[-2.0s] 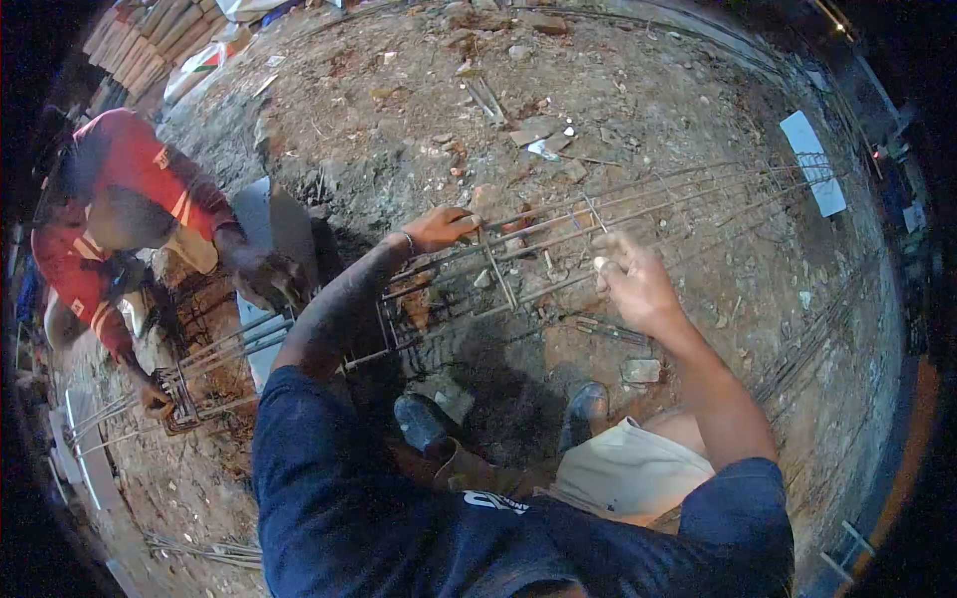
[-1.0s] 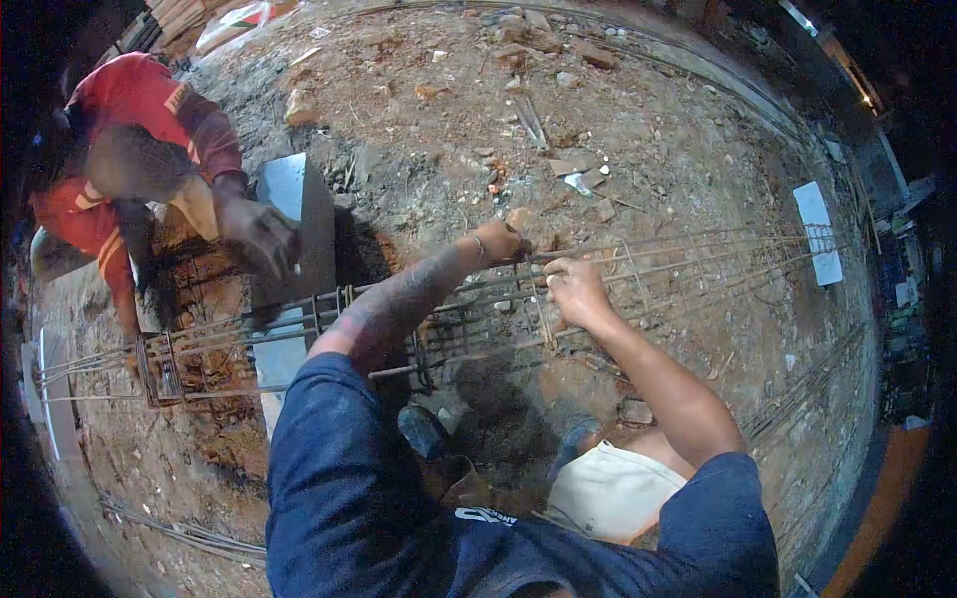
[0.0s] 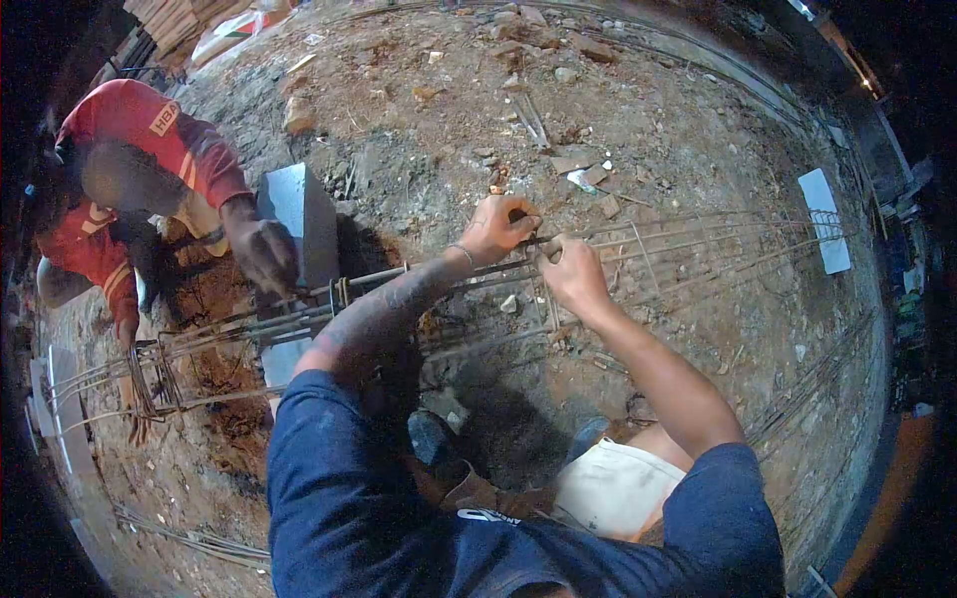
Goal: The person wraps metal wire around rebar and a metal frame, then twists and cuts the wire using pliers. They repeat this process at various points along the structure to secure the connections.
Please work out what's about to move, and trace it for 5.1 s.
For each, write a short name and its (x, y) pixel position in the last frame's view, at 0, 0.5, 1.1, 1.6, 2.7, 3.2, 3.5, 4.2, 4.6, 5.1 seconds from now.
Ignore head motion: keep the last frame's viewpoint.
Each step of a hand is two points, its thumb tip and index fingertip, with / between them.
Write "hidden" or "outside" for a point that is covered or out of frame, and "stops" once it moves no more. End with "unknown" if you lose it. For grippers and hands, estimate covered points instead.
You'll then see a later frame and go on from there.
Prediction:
left hand: (535, 222)/(530, 217) (527, 256)/(527, 244) (509, 251)/(496, 246) (506, 252)/(494, 252) (508, 256)/(503, 253) (518, 242)/(515, 244) (521, 238)/(511, 234) (522, 242)/(518, 239) stops
right hand: (542, 258)/(550, 254) (548, 255)/(552, 240) (530, 244)/(533, 243) (541, 246)/(536, 245) (536, 257)/(537, 241) (543, 256)/(537, 238) (540, 254)/(540, 239) (540, 239)/(538, 239) (533, 226)/(536, 235) (538, 233)/(536, 246)

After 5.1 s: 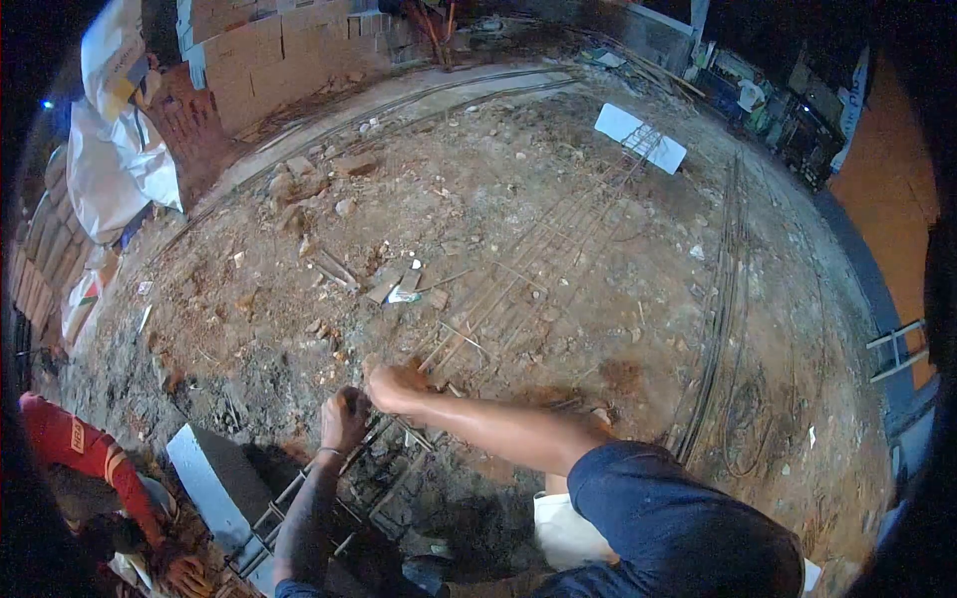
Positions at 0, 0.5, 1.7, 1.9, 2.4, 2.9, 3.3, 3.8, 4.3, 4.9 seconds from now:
right hand: (372, 381)/(381, 389) (378, 386)/(382, 394) (350, 387)/(388, 386) (632, 229)/(548, 275) (392, 395)/(398, 386) (378, 420)/(363, 386) (403, 402)/(406, 395) (369, 387)/(367, 385) (354, 378)/(350, 373) (377, 394)/(370, 363)

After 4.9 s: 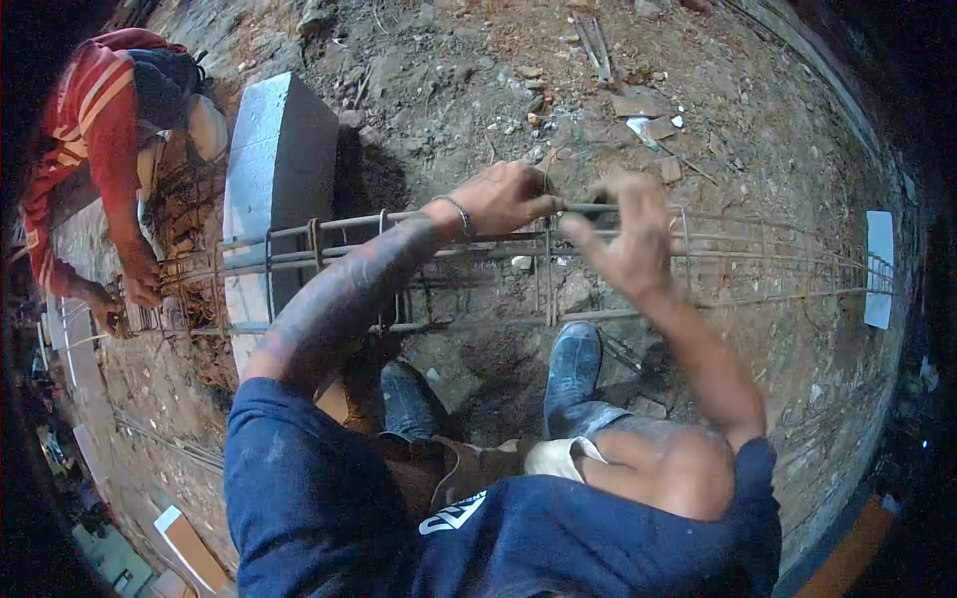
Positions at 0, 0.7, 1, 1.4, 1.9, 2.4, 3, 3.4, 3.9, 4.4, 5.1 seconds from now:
long-handled metal pliers: (628, 359) (628, 359) (628, 359) (628, 359) (628, 359) (628, 359) (628, 359) (628, 359) (624, 347) (617, 296) (588, 163)
short piece of tie wire: (552, 202) (546, 186) (543, 193) (543, 197) (537, 188) (535, 193) (550, 207) (533, 204) (538, 202) (539, 201) (525, 175)
left hand: (559, 206)/(544, 197) (535, 211)/(527, 197) (536, 210)/(526, 198) (522, 220)/(537, 199) (536, 179)/(520, 187) (529, 175)/(515, 192) (545, 225)/(547, 185) (531, 230)/(528, 193) (543, 237)/(534, 201) (519, 241)/(531, 205) (523, 239)/(544, 175)
right hand: (570, 224)/(599, 184) (562, 184)/(562, 178) (555, 198)/(553, 190) (559, 207)/(557, 196) (537, 204)/(550, 195) (544, 204)/(552, 195) (647, 369)/(661, 355) (630, 375)/(635, 360) (638, 409)/(633, 401) (697, 436)/(701, 429) (656, 173)/(643, 139)

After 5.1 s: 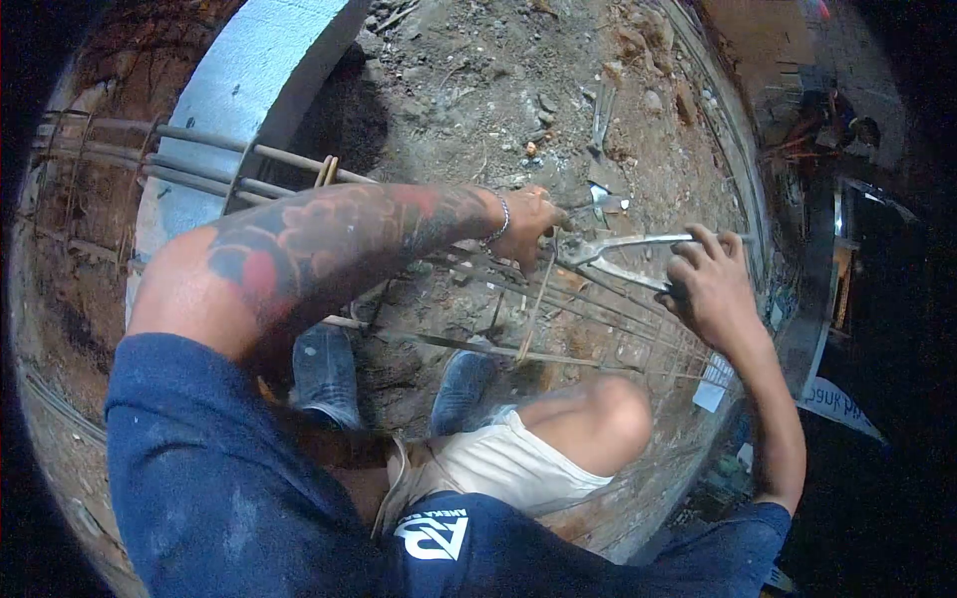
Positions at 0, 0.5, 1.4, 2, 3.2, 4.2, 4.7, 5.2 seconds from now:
long-handled metal pliers: (628, 259) (610, 241) (663, 195) (641, 179) (581, 162) (604, 173) (618, 184) (621, 172)
short piece of tie wire: (561, 229) (555, 236) hidden hidden (545, 247) (569, 261) (585, 268) (589, 273)
left hand: (529, 281)/(560, 228) (528, 268)/(566, 223) (629, 250)/(604, 225) (646, 209)/(621, 216) (594, 177)/(575, 202) (631, 202)/(615, 202) (650, 216)/(638, 216) (641, 205)/(622, 217)
right hand: (671, 294)/(677, 269) (671, 255)/(674, 236) (717, 141)/(735, 132) (690, 106)/(691, 140) (635, 98)/(630, 116) (669, 101)/(659, 122) (722, 137)/(685, 146) (717, 127)/(692, 150)

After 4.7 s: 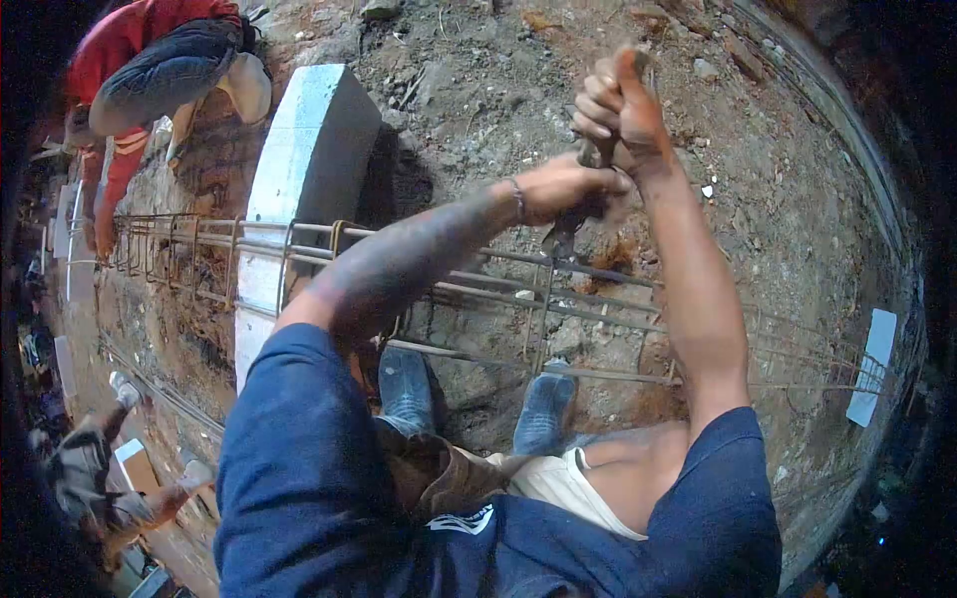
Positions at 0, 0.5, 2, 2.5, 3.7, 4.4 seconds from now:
long-handled metal pliers: (589, 161) (581, 149) (607, 117) (680, 259) hidden (613, 275)
small bundle of tie wire: hidden hidden hidden hidden (279, 309) (348, 376)
left hand: (629, 182)/(625, 188) (618, 174)/(605, 196) (651, 136)/(622, 97) (582, 283)/(606, 295) (309, 285)/(300, 281) (328, 328)/(377, 330)
right hand: (634, 47)/(608, 83) (589, 40)/(596, 83) (651, 11)/(641, 38) (740, 164)/(708, 138) (380, 262)/(405, 252) (597, 214)/(644, 226)

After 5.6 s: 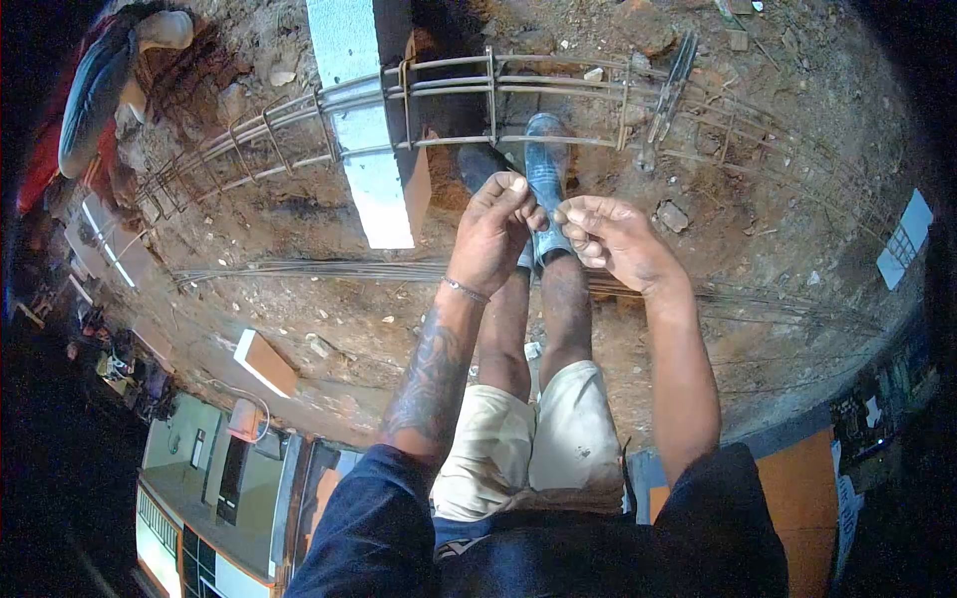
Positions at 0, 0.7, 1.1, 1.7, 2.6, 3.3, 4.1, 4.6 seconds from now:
small bundle of tie wire: (526, 205) (506, 226) (515, 219) (495, 229) (443, 51) (424, 59) (479, 19) (452, 17)
short piece of tie wire: (553, 214) (593, 179) (544, 222) (540, 189) (549, 77) (523, 82) (511, 62) (507, 57)
left hand: (514, 178)/(524, 183) (504, 210)/(519, 211) (498, 199)/(505, 195) (522, 232)/(510, 221) (475, 53)/(492, 31) (478, 64)/(490, 44) (514, 43)/(506, 48) (510, 33)/(499, 34)
right hand: (576, 213)/(560, 217) (600, 172)/(602, 159) (563, 230)/(554, 218) (552, 159)/(537, 169) (554, 84)/(556, 69) (541, 96)/(547, 92) (516, 75)/(521, 73) (521, 96)/(528, 89)

